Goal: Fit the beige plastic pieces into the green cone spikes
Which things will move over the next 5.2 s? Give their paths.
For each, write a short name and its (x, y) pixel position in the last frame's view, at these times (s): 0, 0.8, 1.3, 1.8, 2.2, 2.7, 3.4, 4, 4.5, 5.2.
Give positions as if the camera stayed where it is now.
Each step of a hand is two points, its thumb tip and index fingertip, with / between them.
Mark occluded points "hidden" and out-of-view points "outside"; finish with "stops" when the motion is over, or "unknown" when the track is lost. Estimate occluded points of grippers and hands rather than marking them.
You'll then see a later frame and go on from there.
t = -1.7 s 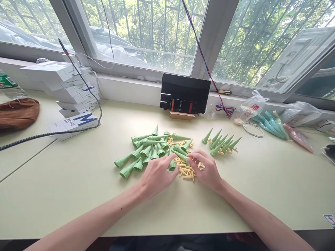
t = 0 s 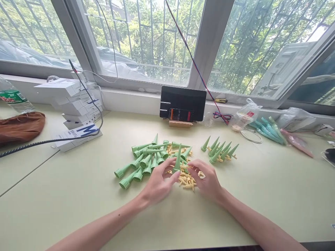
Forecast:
green cone spike: (178, 160) (179, 163) (179, 165) (179, 166) stops
left hand: (181, 171)/(179, 158) (182, 173)/(183, 166) (182, 175)/(182, 167) (182, 175)/(183, 167) stops

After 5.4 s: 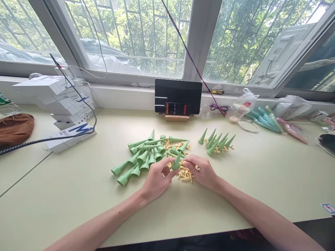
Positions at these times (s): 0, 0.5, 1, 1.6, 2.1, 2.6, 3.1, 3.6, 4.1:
left hand: (178, 169)/(180, 163) (177, 169)/(180, 164) (178, 169)/(180, 163) (178, 170)/(180, 163) (178, 171)/(180, 164) (181, 170)/(180, 165) (182, 170)/(181, 172) (181, 172)/(179, 175) (180, 171)/(179, 172)
right hand: (186, 164)/(183, 165) (185, 164)/(183, 165) (185, 165)/(184, 165) (185, 165)/(184, 166) (185, 165)/(185, 169) (184, 167)/(183, 169) (184, 170)/(185, 173) (184, 170)/(192, 178) (185, 169)/(183, 172)

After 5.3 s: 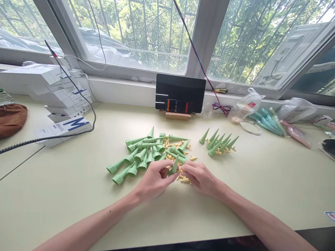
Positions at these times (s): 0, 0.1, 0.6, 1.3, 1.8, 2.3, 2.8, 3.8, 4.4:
green cone spike: (175, 166) (175, 167) (176, 173) (177, 174) (175, 171) stops
left hand: (180, 173)/(177, 177) (179, 173)/(178, 177) (176, 174)/(182, 174) (176, 175)/(183, 174) (179, 172)/(182, 172) (178, 172)/(184, 169) (178, 172)/(185, 172) (182, 174)/(181, 172) (181, 172)/(183, 169)
right hand: (185, 171)/(186, 178) (184, 172)/(188, 179) (184, 171)/(191, 179) (184, 170)/(189, 180) (185, 170)/(192, 179) (185, 170)/(190, 179) (185, 170)/(188, 179) (185, 172)/(193, 181) (185, 171)/(193, 179)

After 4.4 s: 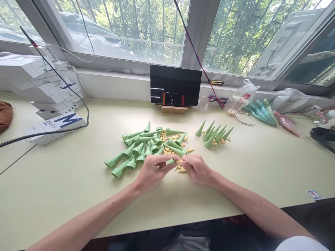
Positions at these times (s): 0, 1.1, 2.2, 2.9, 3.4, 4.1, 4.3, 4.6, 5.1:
green cone spike: (171, 162) (172, 163) (176, 162) (196, 138) (199, 138) (200, 139) (200, 139) hidden hidden
left hand: (178, 163)/(180, 161) (174, 164)/(180, 159) (179, 167)/(180, 163) (176, 166)/(177, 171) (176, 168)/(171, 172) (177, 169)/(171, 177) (175, 167)/(171, 176) (176, 167)/(173, 176) (175, 164)/(180, 161)
right hand: (182, 162)/(190, 169) (182, 161)/(188, 169) (184, 161)/(183, 161) (200, 131)/(201, 134) (201, 130)/(203, 134) (203, 129)/(203, 128) (200, 127)/(200, 128) (183, 138)/(183, 139) (181, 143)/(178, 138)

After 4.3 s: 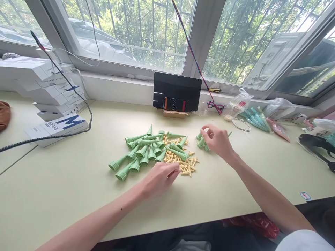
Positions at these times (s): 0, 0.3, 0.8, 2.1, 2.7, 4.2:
green cone spike: (182, 143) (182, 143) (182, 143) (183, 146) (183, 146) (175, 146)
left hand: (178, 170)/(173, 179) (179, 169)/(175, 178) (178, 167)/(182, 164) (177, 166)/(171, 173) (174, 163)/(177, 166) (180, 159)/(183, 151)
right hand: (201, 131)/(201, 132) (185, 142)/(185, 143) (182, 147)/(179, 142) (181, 149)/(180, 145) (184, 146)/(181, 144) (182, 162)/(178, 159)

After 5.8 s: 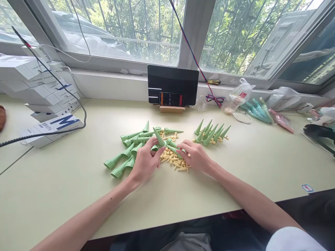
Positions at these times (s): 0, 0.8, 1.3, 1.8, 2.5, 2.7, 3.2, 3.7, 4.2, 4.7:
green cone spike: (159, 139) (170, 146) (171, 148) (172, 149) (171, 147) (172, 147) (172, 145) stops
beige plastic piece: hidden hidden (188, 142) (188, 143) (183, 145) (181, 145) stops
left hand: (169, 150)/(165, 143) (172, 152)/(177, 147) (173, 153)/(178, 150) (174, 154)/(178, 151) (173, 154)/(179, 149) (172, 153)/(179, 148) stops
right hand: (178, 150)/(177, 150) (193, 142)/(188, 137) (193, 144)/(190, 140) (193, 145)/(190, 137) (183, 147)/(180, 146) (183, 146)/(181, 148) (181, 147)/(181, 148) (182, 144)/(182, 147) (181, 147)/(180, 148) (184, 148)/(181, 150)

